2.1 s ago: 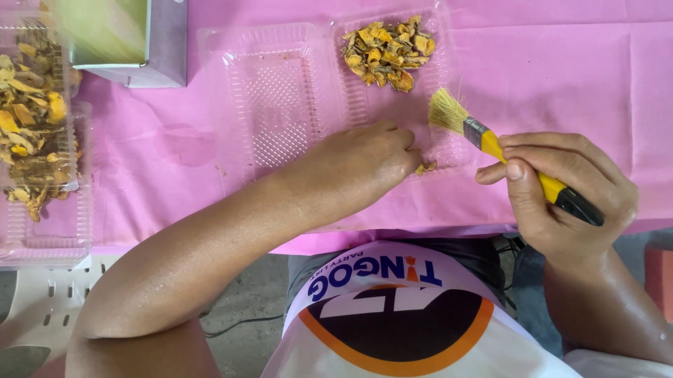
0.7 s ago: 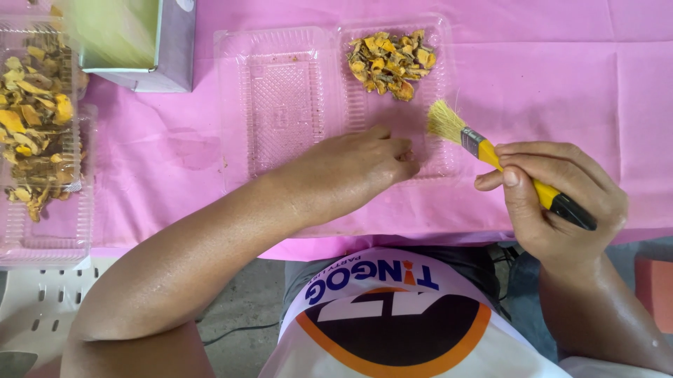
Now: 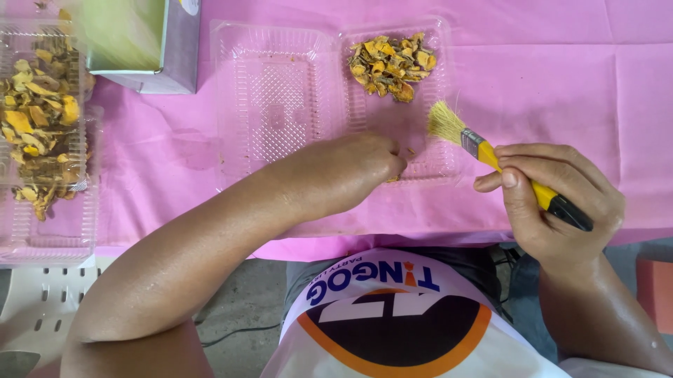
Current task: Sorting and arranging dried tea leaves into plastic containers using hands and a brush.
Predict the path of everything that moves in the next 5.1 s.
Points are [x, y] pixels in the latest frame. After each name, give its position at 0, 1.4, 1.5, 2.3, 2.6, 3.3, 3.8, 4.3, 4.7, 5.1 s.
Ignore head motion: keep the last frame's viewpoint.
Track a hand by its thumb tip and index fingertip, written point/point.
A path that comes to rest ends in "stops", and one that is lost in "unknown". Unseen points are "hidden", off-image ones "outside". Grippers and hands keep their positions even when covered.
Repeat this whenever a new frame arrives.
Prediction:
yellow paintbrush with black tip: [501, 162] [573, 159] [551, 165] [561, 165] [562, 168] [510, 171] [508, 173] [509, 173] [551, 172] [503, 185]
small dried yellow leaf piece: hidden [416, 127] [417, 122] [402, 26] hidden hidden hidden hidden hidden hidden
left hand: [387, 173]/[367, 172] [413, 140]/[418, 124] [413, 135]/[418, 119] [375, 47]/[391, 42] [381, 54]/[391, 63] [372, 171]/[390, 175] [382, 187]/[395, 183] [365, 177]/[373, 187] [407, 151]/[421, 152] [400, 109]/[406, 92]
right hand: [508, 162]/[501, 166] [647, 176]/[612, 172] [620, 182]/[590, 177] [620, 168]/[592, 162] [617, 170]/[585, 164] [519, 172]/[509, 175] [517, 175]/[511, 173] [518, 175]/[510, 175] [597, 194]/[587, 172] [544, 193]/[517, 177]

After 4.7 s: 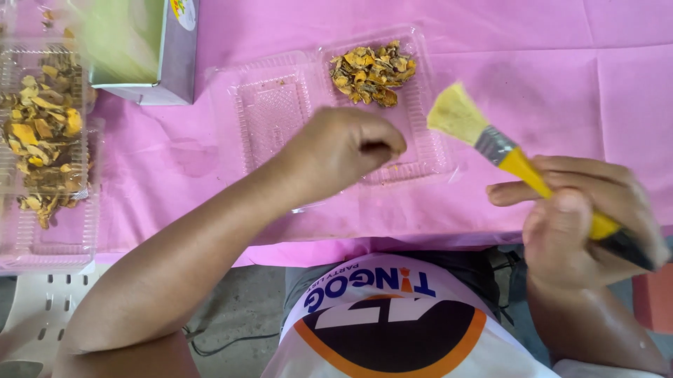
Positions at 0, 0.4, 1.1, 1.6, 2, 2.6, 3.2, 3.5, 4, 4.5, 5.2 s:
yellow paintbrush with black tip: [526, 171] [508, 173] [568, 135] [574, 153] [568, 154] [572, 157] [619, 142] [595, 152] [438, 155] [411, 135] [411, 135]
clear plastic clamshell container: [328, 121] [328, 121] [328, 121] [330, 125] [343, 141] [380, 141] [389, 104] [398, 97] [422, 109] [410, 98] [408, 89]
left hand: [393, 154]/[407, 155] [385, 115]/[391, 99] [368, 77]/[387, 85] [353, 50]/[349, 55] [280, 66]/[329, 71] [291, 117]/[317, 95] [365, 184]/[373, 186] [374, 184]/[383, 198] [400, 175]/[420, 173] [378, 75]/[396, 63] [375, 25]/[383, 44]
right hand: [568, 191]/[560, 171] [521, 192]/[497, 178] [582, 152]/[562, 149] [602, 162]/[585, 154] [604, 162]/[582, 158] [627, 168]/[603, 156] outside/[646, 148] [655, 167]/[627, 162] [477, 182]/[471, 161] [479, 226]/[450, 156] [133, 5]/[129, 7]

